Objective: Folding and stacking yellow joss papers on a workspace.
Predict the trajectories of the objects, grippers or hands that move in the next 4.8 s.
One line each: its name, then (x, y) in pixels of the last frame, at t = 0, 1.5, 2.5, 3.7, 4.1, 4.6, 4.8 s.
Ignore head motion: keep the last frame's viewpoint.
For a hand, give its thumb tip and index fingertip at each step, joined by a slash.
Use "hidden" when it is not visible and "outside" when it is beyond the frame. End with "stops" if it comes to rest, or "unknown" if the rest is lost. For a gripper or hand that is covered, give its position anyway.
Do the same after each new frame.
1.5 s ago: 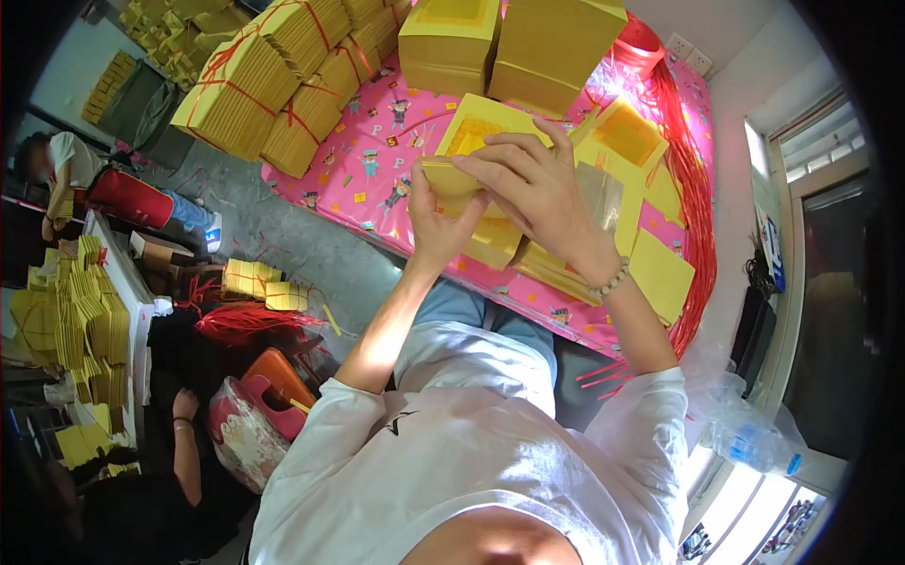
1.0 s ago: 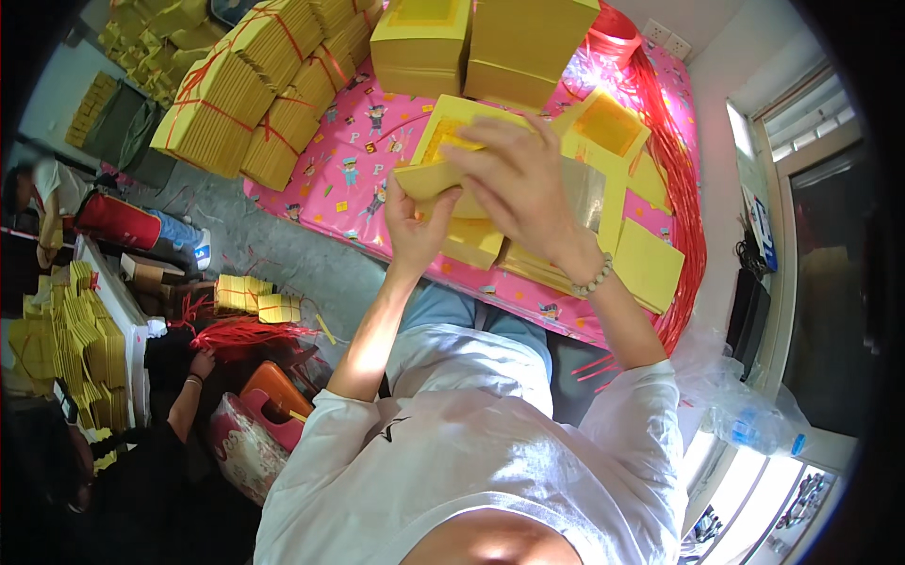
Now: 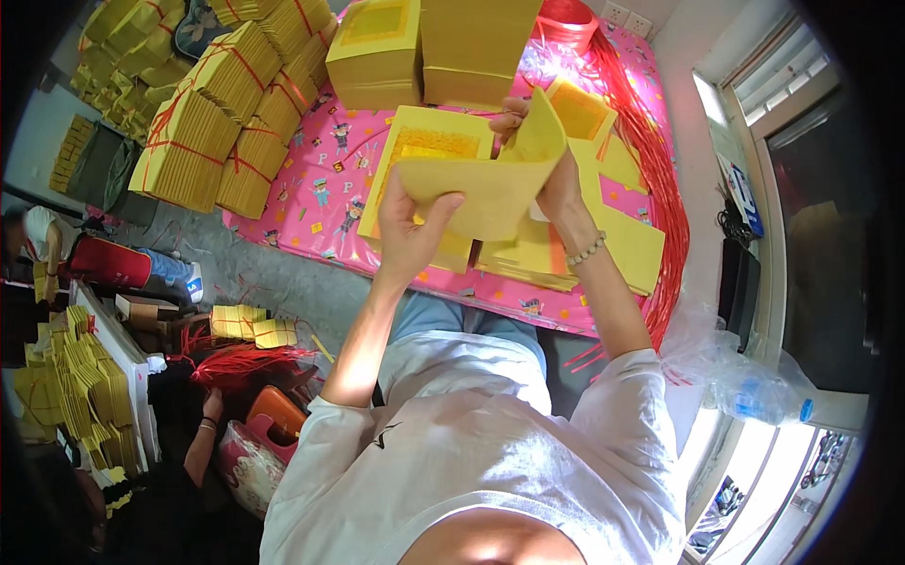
folded sheaf of yellow joss paper: (488, 186) (590, 198) (578, 208) (563, 239) (560, 229) (551, 217) (555, 216)
left hand: (455, 192)/(434, 168) (576, 194)/(574, 166) (581, 182)/(584, 164) (559, 211)/(560, 183) (552, 200)/(555, 182) (545, 189)/(547, 173) (549, 188)/(548, 167)
right hand: (547, 114)/(506, 107) (583, 218)/(605, 179) (591, 209)/(598, 179) (612, 194)/(599, 191) (593, 221)/(579, 222) (580, 227)/(570, 232) (582, 231)/(572, 233)

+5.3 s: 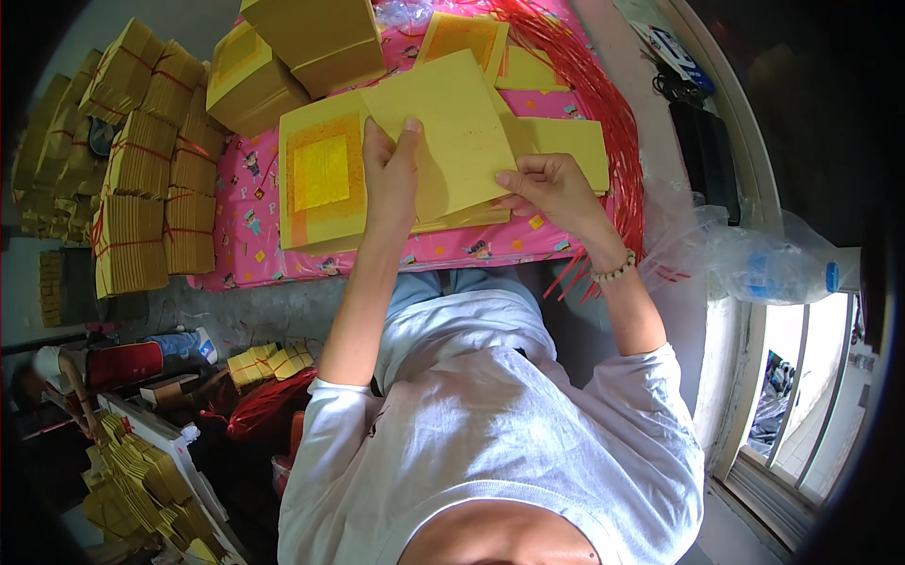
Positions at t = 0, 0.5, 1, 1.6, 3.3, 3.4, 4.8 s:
folded sheaf of yellow joss paper: (443, 137) (503, 167) (559, 178) (608, 131) (563, 161) (564, 160) (516, 163)
left hand: (417, 118)/(408, 100) (466, 140)/(460, 112) (521, 147)/(521, 132) (497, 197)/(509, 172) (530, 241)/(544, 191) (531, 241)/(545, 191) (525, 249)/(533, 204)
right hand: (500, 176)/(497, 185) (533, 134)/(529, 149) (575, 147)/(570, 130) (643, 146)/(641, 142) (588, 170)/(595, 170) (588, 170)/(595, 170) (504, 92)/(510, 72)

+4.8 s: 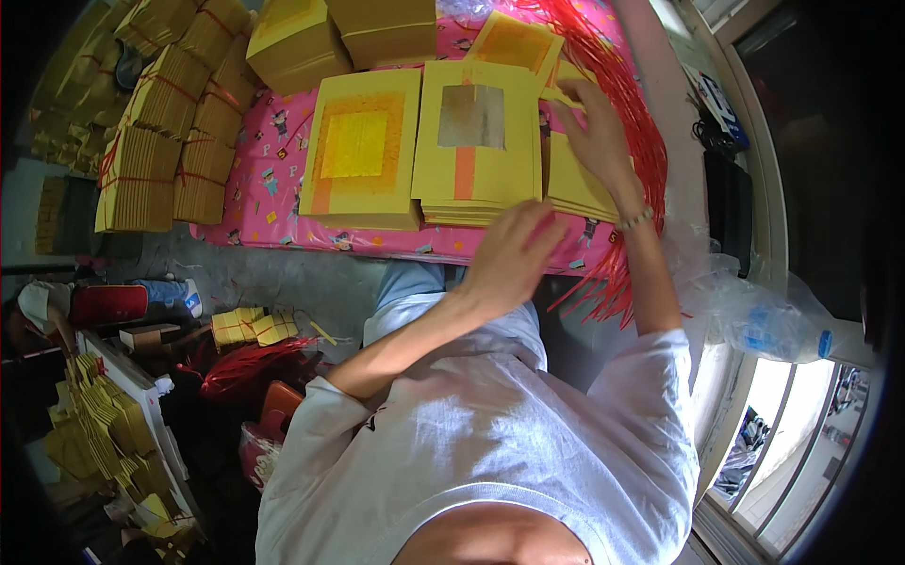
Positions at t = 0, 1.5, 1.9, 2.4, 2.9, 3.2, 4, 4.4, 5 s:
sheaf of yellow joss paper with silver foil: (475, 133) (475, 133) (479, 138) (476, 136) (478, 126) (482, 121) (499, 139) (471, 137) (382, 149)
left hand: (545, 259)/(562, 218) (452, 211)/(450, 186) (450, 205)/(451, 189) (451, 195)/(448, 187) (491, 200)/(492, 157) (485, 180)/(499, 150) (480, 166)/(489, 159) (439, 153)/(424, 120) (363, 171)/(345, 151)
right hand: (554, 104)/(562, 86) (487, 127)/(481, 97) (511, 211)/(503, 190) (507, 196)/(507, 185) (507, 192)/(512, 181) (521, 183)/(519, 161) (494, 190)/(499, 126) (455, 164)/(457, 111) (391, 168)/(379, 127)

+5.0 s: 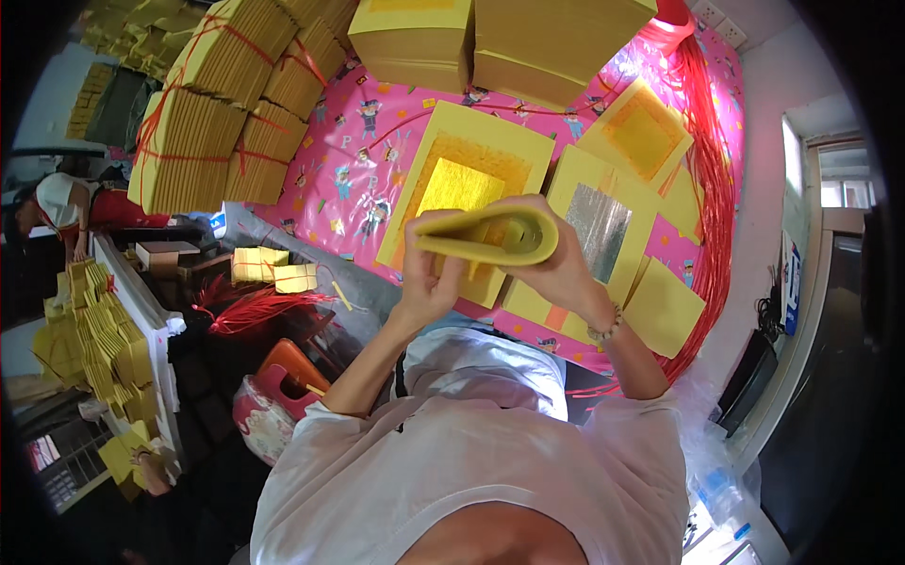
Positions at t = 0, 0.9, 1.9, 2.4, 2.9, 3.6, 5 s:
sheaf of yellow joss paper with silver foil: (492, 234) (487, 187) (518, 232) (482, 229) (471, 240) (536, 241) (565, 341)
left hand: (463, 245)/(451, 218) (455, 205)/(448, 184) (499, 232)/(504, 194) (460, 228)/(450, 195) (465, 233)/(452, 200) (519, 243)/(519, 208) (550, 338)/(564, 308)
right hand: (495, 262)/(499, 212) (492, 225)/(501, 185) (525, 259)/(526, 214) (497, 253)/(530, 181) (476, 250)/(458, 217) (565, 255)/(561, 219) (627, 319)/(619, 314)

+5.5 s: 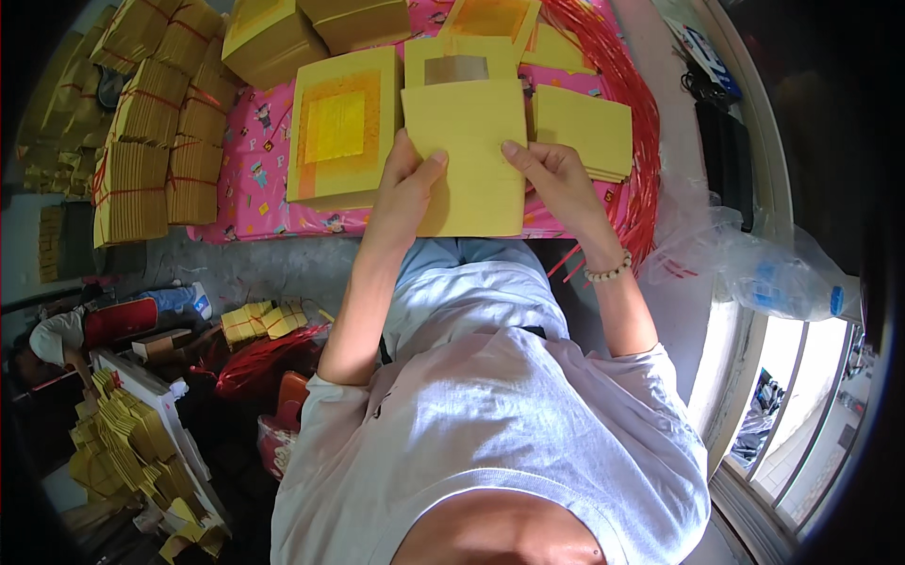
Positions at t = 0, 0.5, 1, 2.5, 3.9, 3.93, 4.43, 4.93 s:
sheaf of yellow joss paper with silver foil: (467, 157) (478, 145) (470, 138) (592, 127) (577, 144) (577, 144) (585, 140) (590, 123)
left hand: (449, 152)/(445, 116) (457, 139)/(452, 107) (444, 135)/(435, 101) (572, 104)/(564, 73) (549, 123)/(551, 98) (548, 124)/(551, 99) (561, 113)/(567, 86) (454, 184)/(461, 152)
right hand: (507, 149)/(496, 165) (515, 151)/(502, 163) (514, 185)/(505, 193) (625, 150)/(623, 148) (603, 160)/(617, 161) (603, 160)/(617, 162) (613, 154)/(630, 148) (516, 181)/(511, 147)

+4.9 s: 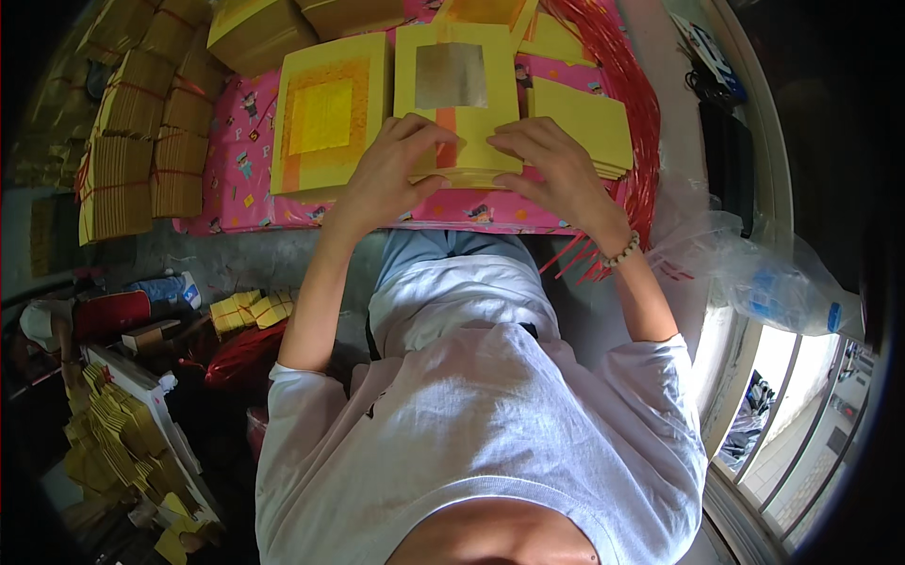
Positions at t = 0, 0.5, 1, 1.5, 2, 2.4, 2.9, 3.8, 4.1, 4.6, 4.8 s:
sheaf of yellow joss paper with silver foil: (454, 93) (451, 94) (452, 91) (454, 90) (451, 88) (455, 77) (458, 73) (475, 84) (459, 87) (321, 95) (328, 93)
left hand: (441, 178)/(449, 145) (438, 172)/(453, 150) (442, 159)/(449, 147) (442, 152)/(446, 143) (439, 148)/(441, 142) (462, 152)/(473, 100) (450, 126)/(465, 82) (457, 107)/(424, 59) (443, 110)/(419, 75) (321, 112)/(297, 86) (319, 111)/(295, 87)
right hand: (507, 177)/(502, 140) (494, 165)/(490, 149) (492, 145)/(492, 140) (491, 143)/(495, 141) (490, 141)/(494, 139) (497, 144)/(495, 134) (505, 131)/(520, 71) (472, 127)/(483, 77) (460, 120)/(466, 76) (339, 113)/(340, 69) (339, 113)/(338, 73)

